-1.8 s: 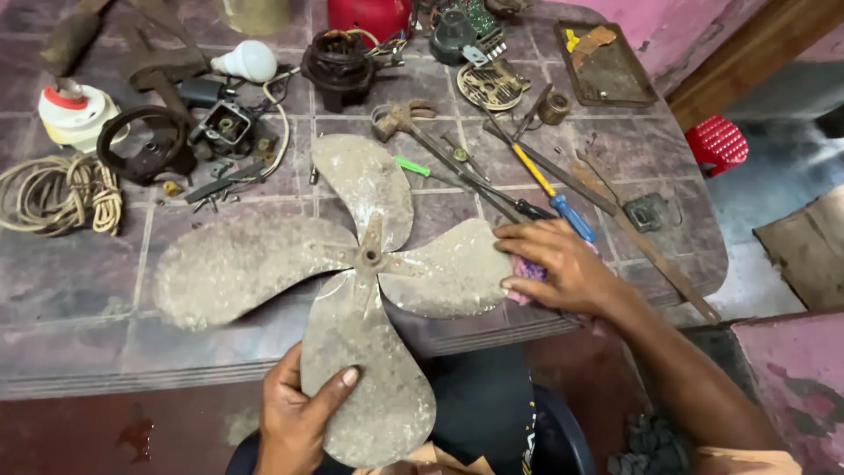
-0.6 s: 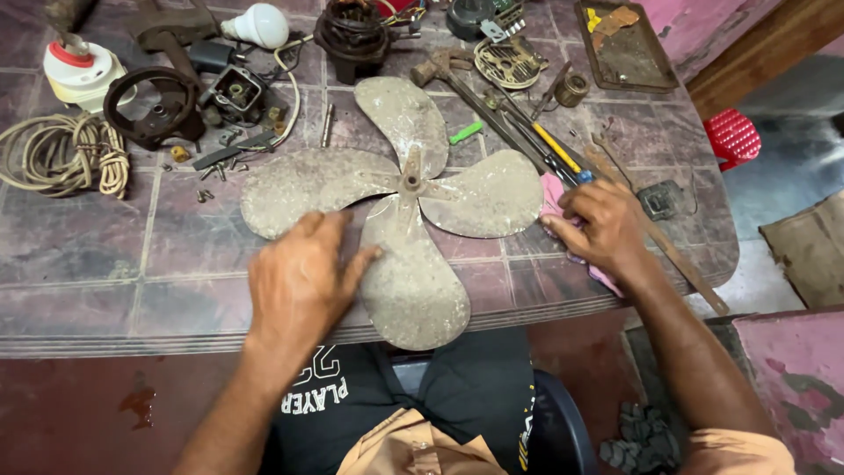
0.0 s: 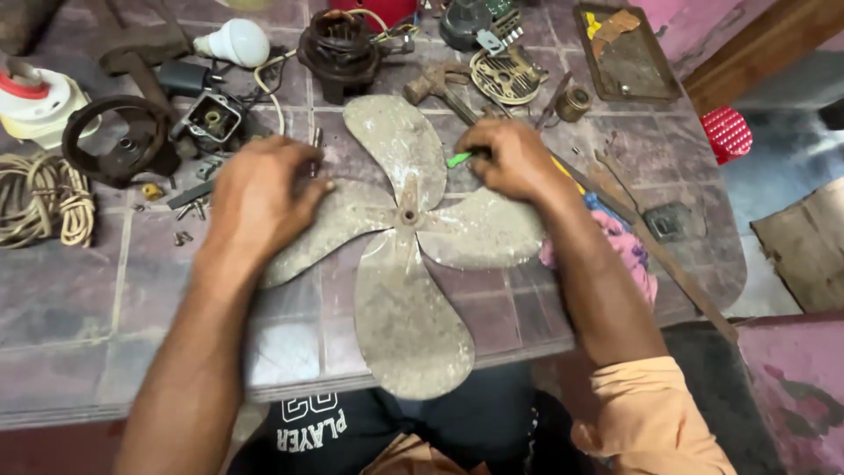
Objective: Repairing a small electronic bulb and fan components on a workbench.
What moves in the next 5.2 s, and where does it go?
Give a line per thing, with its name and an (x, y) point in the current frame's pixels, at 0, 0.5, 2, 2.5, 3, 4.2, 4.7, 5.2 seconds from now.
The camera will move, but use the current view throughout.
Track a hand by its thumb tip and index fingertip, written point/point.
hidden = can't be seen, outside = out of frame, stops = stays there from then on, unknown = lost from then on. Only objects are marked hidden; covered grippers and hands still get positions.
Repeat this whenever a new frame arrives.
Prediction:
four-blade metal fan propeller: (409, 215) (415, 224) (402, 225) (394, 221) (395, 230) (397, 227) stops
rusty claw hammer: (459, 106) (459, 106) (505, 97) (548, 167) (446, 243) (456, 233) (472, 239) (482, 245)
small green-handled screwdriver: (460, 158) (463, 177) stops
left hand: (327, 184)/(317, 157) (349, 199)/(334, 179) (363, 224)/(334, 164) (345, 260)/(350, 190) (352, 272)/(358, 201) (350, 235)/(342, 104) (350, 226)/(349, 102) (348, 226)/(346, 98)
right hand: (476, 165)/(462, 149) (539, 122)/(533, 107) (533, 124)/(547, 118) (581, 195)/(573, 157) (483, 261)/(466, 235) (495, 255)/(482, 227) (509, 262)/(498, 234) (510, 268)/(496, 239)

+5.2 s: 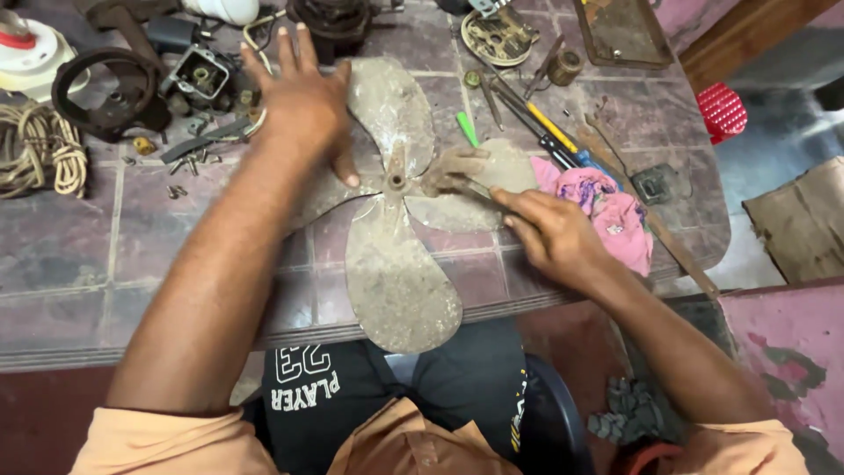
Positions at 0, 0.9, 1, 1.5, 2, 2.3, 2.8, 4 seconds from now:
four-blade metal fan propeller: (396, 181) (403, 182) (400, 183) (402, 181) (410, 177) (409, 174) (415, 173) (420, 174)
rusty claw hammer: (483, 191) (463, 197) (452, 206) (442, 219) (461, 225) (469, 190) (435, 160) (471, 141)
left hand: (347, 185)/(344, 55) (354, 184)/(343, 70) (353, 185)/(342, 70) (350, 181)/(337, 80) (358, 183)/(337, 80) (347, 191)/(301, 73) (343, 205)/(314, 81) (346, 204)/(326, 85)
right hand: (509, 223)/(495, 193) (501, 226)/(490, 199) (484, 233)/(474, 206) (485, 241)/(469, 216) (495, 250)/(482, 223) (507, 216)/(494, 188) (471, 184)/(453, 158) (492, 171)/(484, 149)

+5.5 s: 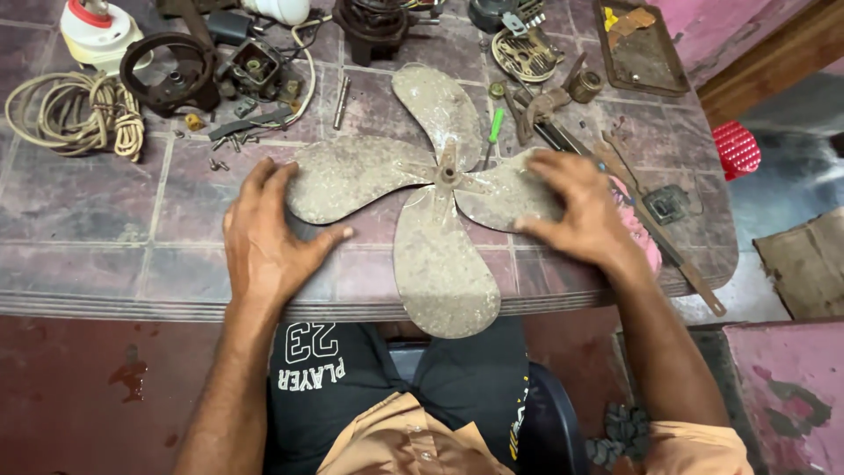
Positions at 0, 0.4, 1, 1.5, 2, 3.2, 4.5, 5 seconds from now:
four-blade metal fan propeller: (447, 174) (447, 174) (426, 155) (468, 139) (466, 145) (420, 212) (423, 217) (427, 218)
left hand: (349, 232)/(290, 167) (333, 226)/(286, 167) (299, 206)/(246, 165) (279, 196)/(239, 167) (225, 215)/(265, 172) (292, 180)/(256, 149) (348, 212)/(303, 165) (351, 214)/(305, 166)
right hand: (519, 227)/(531, 165) (494, 238)/(476, 155) (455, 238)/(458, 167) (506, 233)/(510, 164) (538, 177)/(510, 157) (497, 221)/(486, 199) (369, 131)/(375, 117) (380, 123)/(376, 112)

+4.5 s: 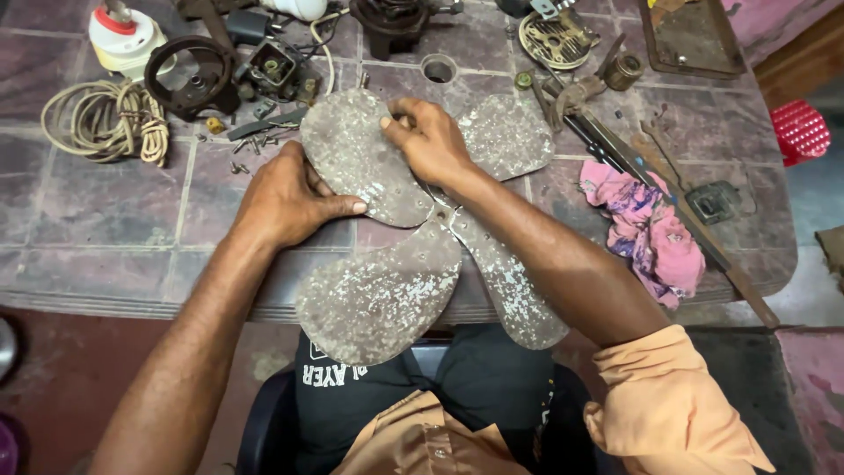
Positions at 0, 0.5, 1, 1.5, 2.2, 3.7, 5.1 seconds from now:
left hand: (362, 211)/(316, 163) (365, 213)/(318, 164) (331, 216)/(312, 192) (309, 280)/(300, 244) (358, 326)/(259, 242) (406, 293)/(355, 211) (390, 258)/(334, 180)
right hand: (384, 125)/(391, 109) (395, 115)/(391, 104) (400, 124)/(415, 84) (547, 183)/(553, 150) (544, 165)/(563, 115) (486, 146)/(501, 157) (491, 161)/(493, 146)

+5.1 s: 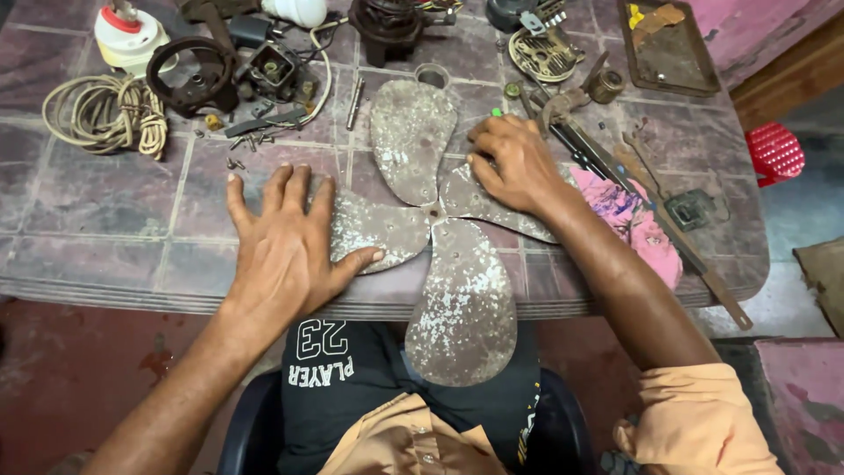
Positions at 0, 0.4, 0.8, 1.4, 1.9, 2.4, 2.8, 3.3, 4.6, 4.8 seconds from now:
four-blade metal fan propeller: (434, 212) (431, 211) (429, 214) (433, 214) (437, 208) (436, 220) (480, 200) (486, 209) (470, 142) (476, 141)
left hand: (374, 248)/(321, 173) (379, 253)/(367, 187) (387, 257)/(381, 183) (385, 252)/(383, 182) (395, 284)/(364, 209) (358, 276)/(317, 217) (362, 269)/(259, 218) (389, 239)/(267, 152) (392, 247)/(291, 174) (384, 243)/(288, 175)
right hand: (473, 161)/(475, 147) (471, 159)/(464, 132) (461, 160)/(456, 114) (460, 169)/(456, 114) (476, 191)/(477, 143) (509, 247)/(495, 175) (552, 265)/(488, 206) (558, 266)/(461, 217) (513, 237)/(516, 203) (514, 238)/(519, 204)

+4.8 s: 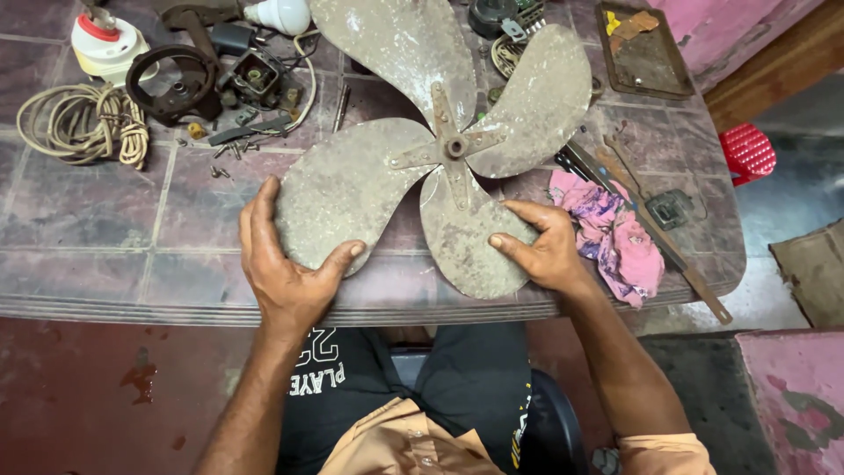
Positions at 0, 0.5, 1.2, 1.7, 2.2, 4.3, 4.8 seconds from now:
four-blade metal fan propeller: (455, 148) (447, 150) (458, 148) (459, 154) (459, 154) (659, 50) (697, 52)
left hand: (366, 247)/(270, 181) (341, 233)/(261, 178) (358, 245)/(271, 176) stops
right hand: (495, 241)/(500, 208) (492, 240)/(497, 206) (503, 230)/(512, 197) (503, 229)/(515, 198) (502, 229)/(516, 197) (659, 102)/(656, 106) (642, 99)/(670, 85)

